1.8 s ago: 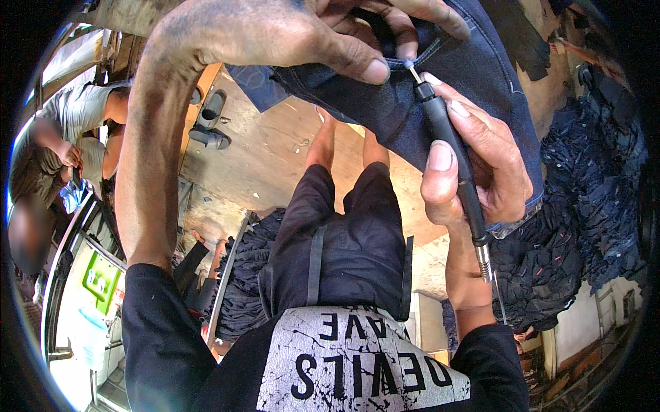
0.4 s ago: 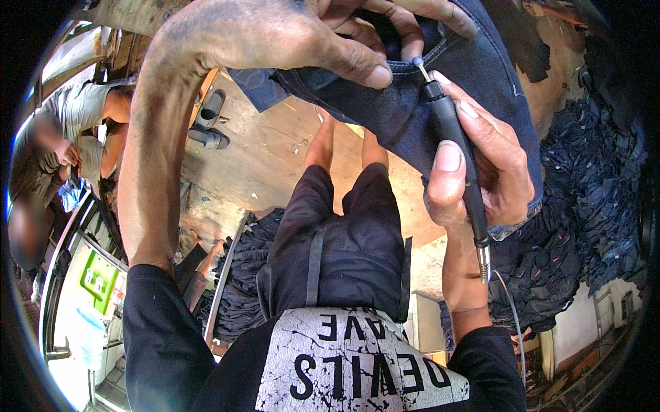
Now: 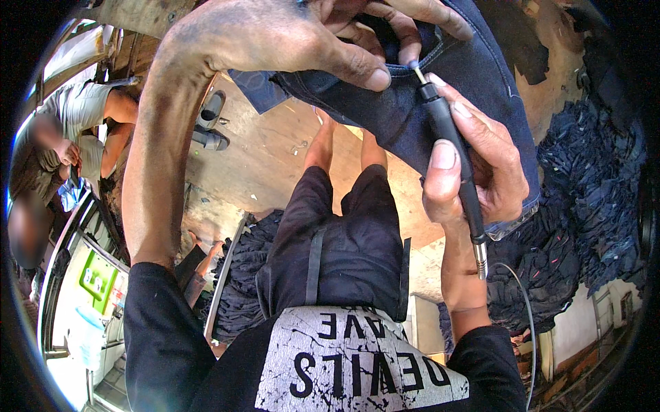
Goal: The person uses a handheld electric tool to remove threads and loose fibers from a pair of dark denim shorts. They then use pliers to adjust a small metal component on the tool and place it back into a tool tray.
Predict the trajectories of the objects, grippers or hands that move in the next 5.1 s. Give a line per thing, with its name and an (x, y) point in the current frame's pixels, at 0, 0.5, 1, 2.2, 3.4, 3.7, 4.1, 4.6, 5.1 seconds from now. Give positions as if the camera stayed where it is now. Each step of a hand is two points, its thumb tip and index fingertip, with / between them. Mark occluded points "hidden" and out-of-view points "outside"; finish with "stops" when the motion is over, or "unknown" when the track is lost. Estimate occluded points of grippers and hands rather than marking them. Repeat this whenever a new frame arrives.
black rotary tool handpiece with flexible shaft: (451, 149) (452, 149) (526, 141) hidden hidden hidden hidden hidden hidden
dark denim shorts: (433, 108) (433, 107) (437, 108) (418, 89) stops
left hand: (401, 92)/(465, 27) (402, 94)/(480, 32) (405, 83)/(457, 9) unknown
right hand: (438, 141)/(461, 103) (441, 142)/(461, 104) (533, 162)/(545, 118) unknown

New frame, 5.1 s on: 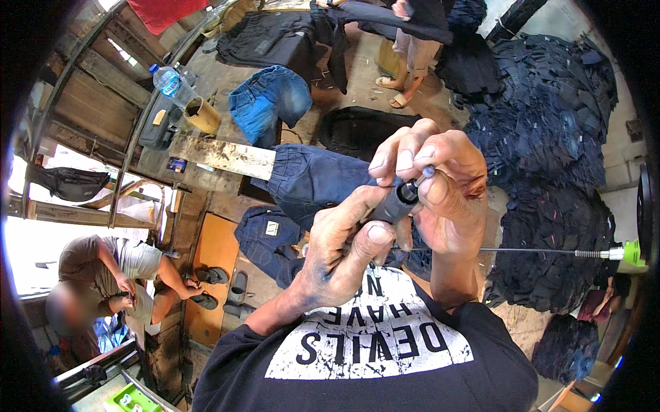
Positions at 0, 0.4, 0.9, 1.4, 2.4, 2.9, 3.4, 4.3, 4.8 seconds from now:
black rotary tool handpiece with flexible shaft: (394, 206) (397, 192) (395, 149) (337, 152) (202, 168) (196, 164) (197, 160) (350, 141) (324, 114)
pliers with black and yellow handles: hidden hidden hidden hidden (204, 106) (212, 95) (221, 83) (429, 172) (395, 183)
left hand: (388, 226)/(400, 208) (384, 205)/(413, 197) (391, 159)/(406, 160) (345, 164)/(327, 138) (202, 167)/(199, 158) (195, 163)/(192, 155) (191, 157)/(190, 153) (360, 139)/(359, 123) (330, 98)/(326, 87)
right hand: (420, 191)/(419, 156) (412, 163)/(401, 121) (400, 121)/(403, 105) (330, 136)/(326, 126) (226, 122)/(220, 106) (228, 111)/(218, 105) (229, 85)/(229, 80) (430, 169)/(429, 167) (396, 168)/(385, 160)

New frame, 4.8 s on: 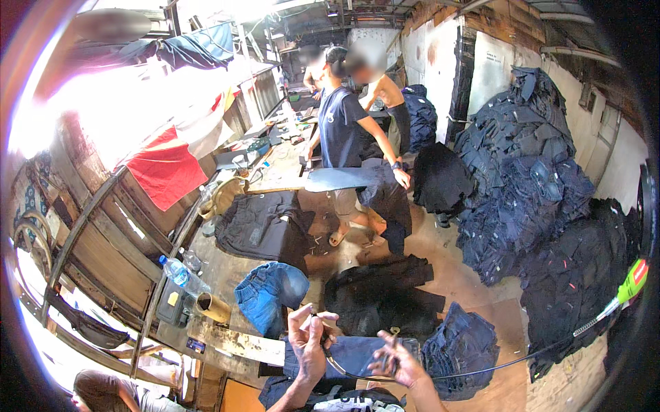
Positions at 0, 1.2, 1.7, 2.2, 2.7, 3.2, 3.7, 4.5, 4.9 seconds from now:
black rotary tool handpiece with flexible shaft: (313, 332) (251, 328) (258, 337) (267, 335) (271, 331) stops
pliers with black and yellow handles: (392, 353) (296, 324) (271, 328) (276, 318) (288, 312) (294, 313) (299, 312) stops
left hand: (315, 319)/(311, 308) (260, 336)/(259, 307) (271, 345)/(269, 321) (285, 341)/(283, 319) (288, 335)/(286, 314) (291, 333)/(285, 311) (292, 334)/(284, 311) (292, 334)/(291, 312) (289, 334)/(290, 314)
right hand: (390, 342)/(381, 334) (310, 326)/(326, 313) (297, 331)/(306, 317) (314, 308)/(308, 308) (322, 309)/(316, 306) (324, 311)/(316, 307) (327, 308)/(316, 304) (331, 288)/(347, 304) (326, 288)/(345, 303)

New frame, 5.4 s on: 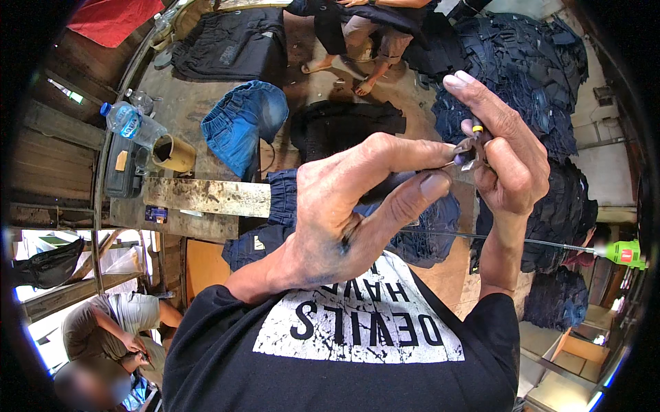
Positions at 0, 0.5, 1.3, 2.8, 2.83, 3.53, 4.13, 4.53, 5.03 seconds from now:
black rotary tool handpiece with flexible shaft: (390, 184) (395, 185) (402, 174) (411, 174) (411, 173) (391, 168) (280, 115) (322, 124) (304, 142)
pliers with black and yellow handles: (475, 145) (475, 148) (503, 147) (473, 147) (471, 146) (513, 139) (448, 241) (404, 241) (360, 218)
left hand: (436, 188)/(435, 149) (439, 188)/(438, 149) (439, 180)/(438, 140) (419, 156)/(434, 145) (420, 157)/(434, 145) (375, 125)/(386, 94) (249, 71)/(264, 54) (296, 78)/(317, 67) (273, 107)/(284, 86)
right hand: (464, 124)/(500, 142) (447, 141)/(481, 138) (463, 122)/(501, 128) (454, 149)/(484, 135) (452, 149)/(483, 135) (490, 142)/(511, 132) (442, 237)/(440, 234) (394, 239)/(397, 237) (355, 221)/(357, 212)

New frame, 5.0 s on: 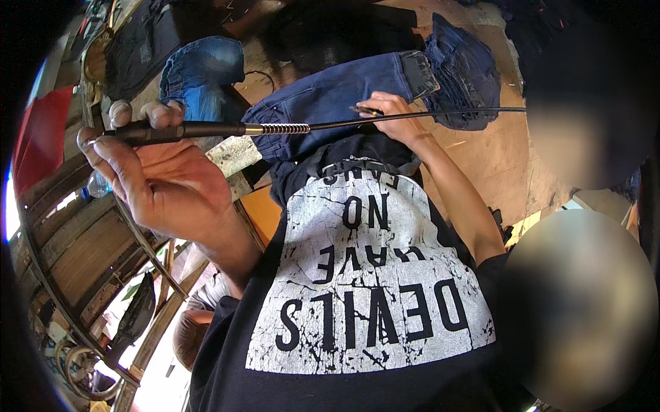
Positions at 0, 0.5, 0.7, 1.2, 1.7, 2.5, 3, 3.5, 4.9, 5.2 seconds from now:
black rotary tool handpiece with flexible shaft: (170, 131) (182, 107) (159, 117) (120, 115) (121, 128) (215, 87) (213, 172) (233, 138) (243, 123) (245, 124)
pliers with black and yellow handles: (370, 112) (379, 123) (421, 136) (440, 48) outside (340, 43) (212, 108) (178, 120) (165, 135) (165, 135)
left hand: (102, 157)/(95, 129) (113, 132)/(103, 94) (118, 111)/(107, 80) (95, 96)/(102, 52) (100, 110)/(108, 52) (174, 49)/(187, 20) (180, 149)/(187, 148) (214, 131)/(223, 129) (235, 113)/(232, 121) (237, 114)/(233, 121)
right hand: (366, 118)/(363, 106) (377, 131)/(374, 120) (409, 144)/(411, 137) (413, 55)/(394, 28) (233, 11)/outside (309, 23)/(291, 17) (209, 112)/(206, 103) (176, 119)/(169, 117) (160, 149)/(145, 148) (189, 164)/(180, 173)

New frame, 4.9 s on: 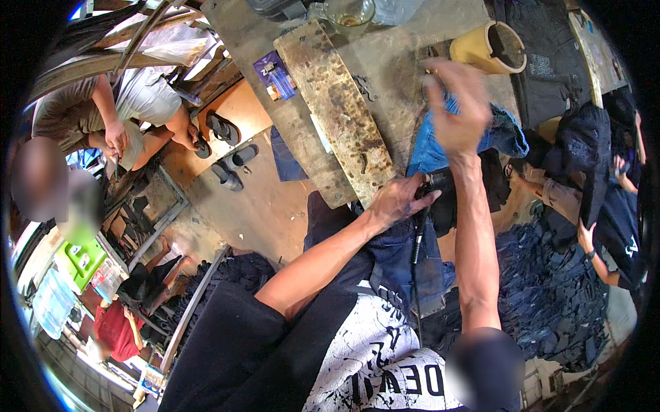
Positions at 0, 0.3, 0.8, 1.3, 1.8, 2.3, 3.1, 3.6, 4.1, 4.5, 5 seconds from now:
black rotary tool handpiece with flexible shaft: (422, 204) (422, 210) (421, 207) (418, 210) (423, 208) (421, 223) (424, 212) (425, 206) (425, 200) (421, 211) (420, 218)
small clear drinking glass: (351, 12) (351, 12) (351, 12) (351, 12) (351, 12) (347, 11) (442, 15) (451, 9) (450, 13) stops
left hand: (435, 197)/(424, 180) (433, 199)/(425, 184) (432, 203)/(421, 190) (430, 204)/(417, 194) (437, 199)/(429, 181) (428, 190)/(430, 183) (443, 193)/(430, 176) (442, 192)/(430, 175) (440, 186)/(427, 170) (429, 185)/(420, 170) (291, 61)/(277, 51)
right hand: (425, 82)/(442, 61) (372, 96)/(359, 78) (380, 90)/(378, 74) (358, 83)/(344, 54) (359, 48)/(373, 9) (332, 29)/outside (434, 32)/outside (453, 23)/outside (428, 233)/(444, 225) (414, 248)/(425, 241) (417, 242)/(434, 238)

